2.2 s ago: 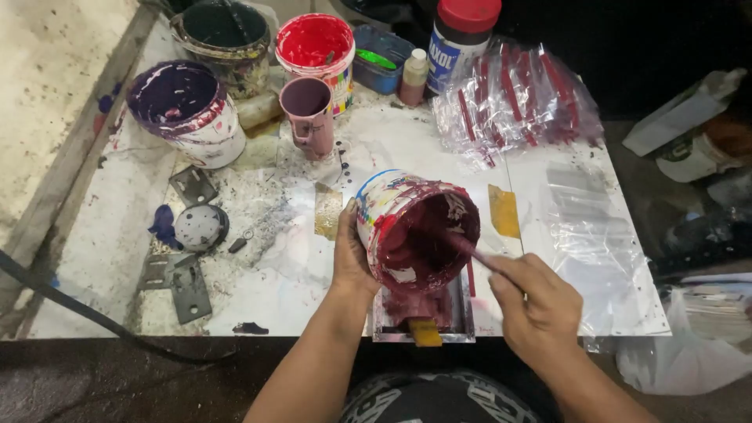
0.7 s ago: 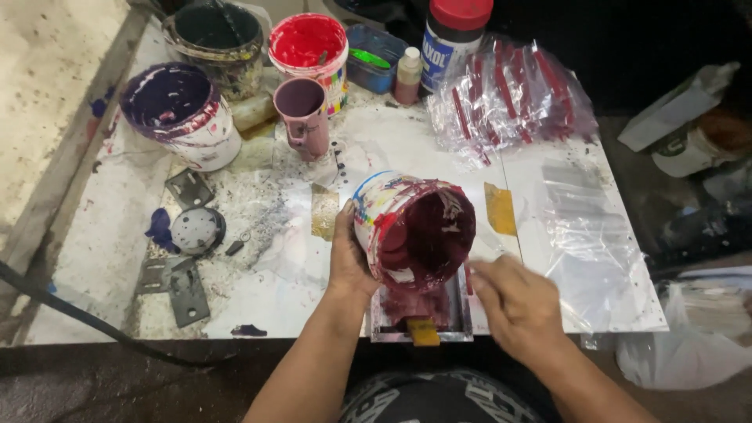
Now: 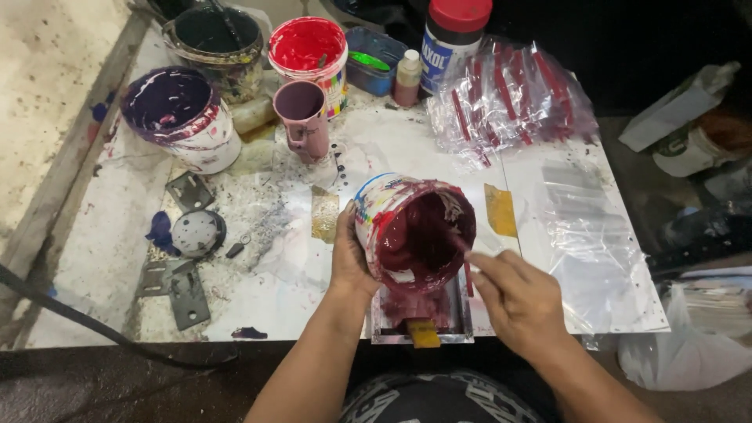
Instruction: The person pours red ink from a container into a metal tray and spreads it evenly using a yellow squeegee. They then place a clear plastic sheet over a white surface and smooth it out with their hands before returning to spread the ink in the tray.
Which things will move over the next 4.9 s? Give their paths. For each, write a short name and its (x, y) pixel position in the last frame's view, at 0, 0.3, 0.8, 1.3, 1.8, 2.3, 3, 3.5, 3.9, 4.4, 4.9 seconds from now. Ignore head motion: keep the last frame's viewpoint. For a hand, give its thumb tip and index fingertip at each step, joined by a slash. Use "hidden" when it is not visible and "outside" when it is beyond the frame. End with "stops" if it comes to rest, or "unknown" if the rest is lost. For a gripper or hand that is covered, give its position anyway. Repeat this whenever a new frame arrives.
ink-coated stirring stick: (462, 246) (446, 264) (461, 258) (449, 275) (456, 260) (464, 254) (469, 256) (467, 252) (453, 269) (452, 267) (467, 246)
right hand: (473, 276)/(470, 256) (468, 288)/(462, 272) (497, 280)/(480, 265) (486, 294)/(466, 280) (490, 278)/(474, 268) (490, 276)/(481, 258) (494, 276)/(482, 259) (485, 275)/(475, 258) (494, 287)/(477, 273) (472, 288)/(461, 276) (490, 282)/(486, 263)

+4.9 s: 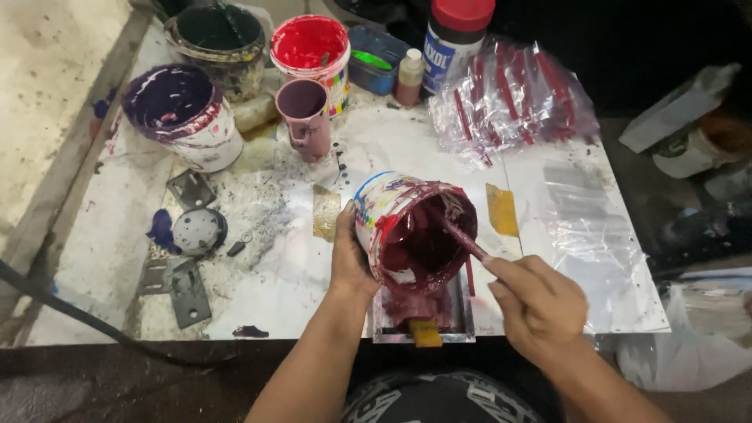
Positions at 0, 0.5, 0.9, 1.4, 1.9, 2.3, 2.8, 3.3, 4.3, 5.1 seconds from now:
white tub of dark red ink: (415, 233) (398, 219) (387, 218) (387, 221) (391, 220) (389, 222) (387, 223) (367, 218) (347, 222) (347, 223)
ink-coated stirring stick: (472, 246) (467, 238) (470, 224) (465, 237) (473, 230) (470, 230) (477, 226) (495, 222) (471, 246) (454, 246)
left hand: (352, 204)/(385, 196) (333, 202)/(362, 190) (329, 200)/(352, 195) (329, 205)/(351, 200) (331, 200)/(356, 197) (329, 202)/(354, 199) (329, 205)/(354, 202) (310, 210)/(335, 204) (288, 220)/(312, 208) (289, 223)/(312, 212)
right hand: (495, 282)/(491, 262) (528, 259)/(511, 253) (541, 236)/(523, 233) (529, 242)/(514, 239) (544, 237)/(526, 233) (539, 236)/(521, 232) (552, 234)/(535, 230) (574, 233)/(557, 237) (522, 252)/(508, 251) (481, 255)/(474, 254)

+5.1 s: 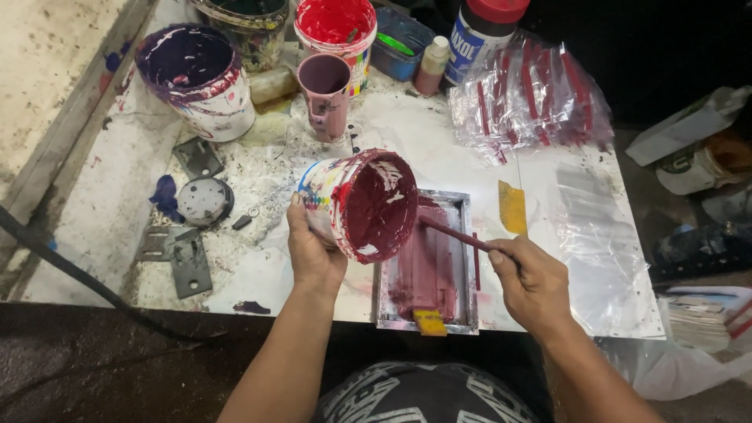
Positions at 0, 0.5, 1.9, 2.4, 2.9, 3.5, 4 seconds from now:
white tub of dark red ink: (358, 204) (360, 204) (361, 205) (361, 200) (382, 199) (442, 170) (458, 136)
ink-coated stirring stick: (463, 237) (461, 235) (463, 239) (494, 228) (459, 240) (453, 117) (453, 117)
left hand: (300, 200)/(323, 191) (300, 199)/(323, 190) (300, 198)/(325, 189) (302, 194)/(328, 190) (318, 191)/(343, 183) (385, 143)/(412, 139) (398, 123)/(396, 130)
right hand: (494, 247)/(485, 246) (491, 244)/(483, 243) (491, 247)/(483, 247) (557, 250)/(543, 244) (517, 260)/(499, 252) (545, 162)/(468, 153) (544, 132)/(470, 139)

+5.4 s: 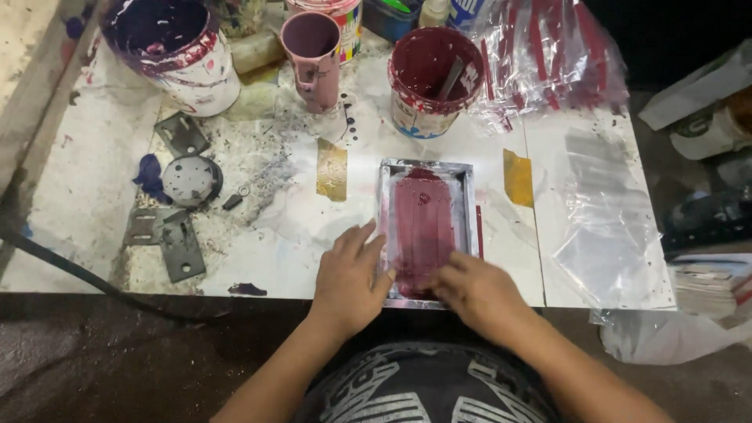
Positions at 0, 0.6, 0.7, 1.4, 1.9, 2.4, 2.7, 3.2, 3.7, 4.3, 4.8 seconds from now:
yellow squeegee: (432, 286) (424, 182) (423, 182) (426, 259) (420, 184) (427, 220) (420, 183) (423, 173) (423, 275) (419, 187) (420, 171)
left hand: (391, 270)/(384, 241) (411, 303)/(385, 238) (407, 304)/(385, 236) stops
right hand: (434, 292)/(438, 287) (429, 183)/(428, 183) (425, 186)/(426, 185) (435, 253)/(434, 251) (421, 188)/(425, 183) (435, 221)/(436, 214) (425, 186)/(425, 183) (427, 173)/(427, 172) (434, 282)/(431, 278) (421, 188)/(423, 185) (424, 173)/(427, 171)

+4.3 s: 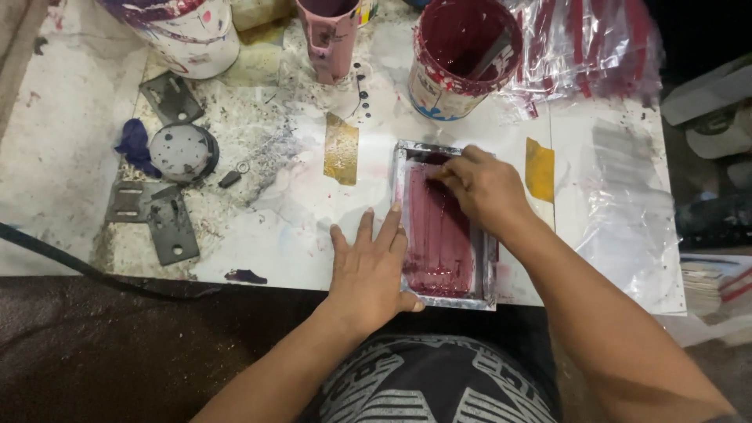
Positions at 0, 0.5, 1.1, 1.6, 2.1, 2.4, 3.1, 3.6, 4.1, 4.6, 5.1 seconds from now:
yellow squeegee: (438, 175) (441, 158) (436, 273) (463, 224) (443, 164) (438, 223) (448, 164) (443, 176) (443, 182) (435, 260) (441, 288)
right hand: (440, 176)/(443, 173) (445, 160)/(448, 158) (443, 275)/(450, 279) (467, 228)/(471, 224) (446, 167)/(445, 165) (444, 226)/(443, 221) (452, 168)/(455, 166) (446, 181)/(447, 176) (444, 184)/(447, 181) (447, 273)/(442, 269) (440, 297)/(445, 298)

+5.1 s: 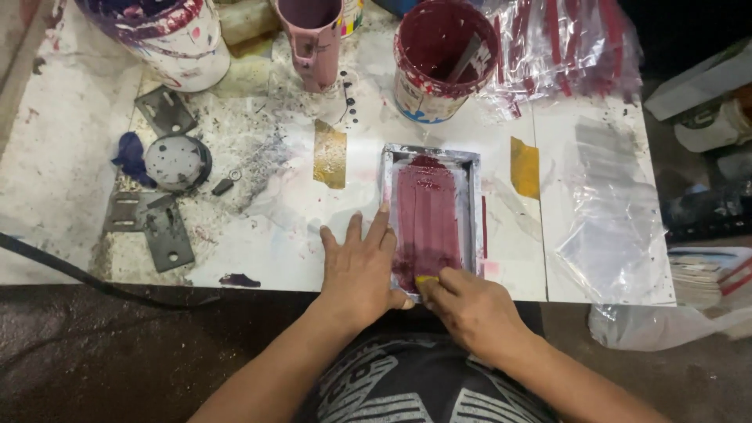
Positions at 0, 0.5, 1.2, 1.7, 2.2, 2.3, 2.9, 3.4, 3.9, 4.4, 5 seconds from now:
yellow squeegee: (427, 284) (372, 284) stops
metal screen-printing frame tray: (431, 224) (431, 224) (429, 229) (431, 228) (383, 206) (359, 206) (360, 223) (372, 219) stops
left hand: (410, 302)/(390, 235) (403, 268)/(389, 231) (395, 227)/(372, 226) (390, 230)/(376, 231) (337, 213)/(330, 217) (311, 211)/(304, 218) (312, 227)/(302, 232) (325, 221)/(316, 235) (323, 222)/(316, 227) (325, 222)/(316, 222) (324, 221)/(316, 230)
right hand: (427, 294)/(433, 295) (501, 275)/(502, 256) (532, 261)/(531, 251) (530, 260)/(529, 252) (529, 262)/(530, 246) (530, 263)/(533, 247) (466, 309)/(462, 282) (437, 317)/(429, 286) stops

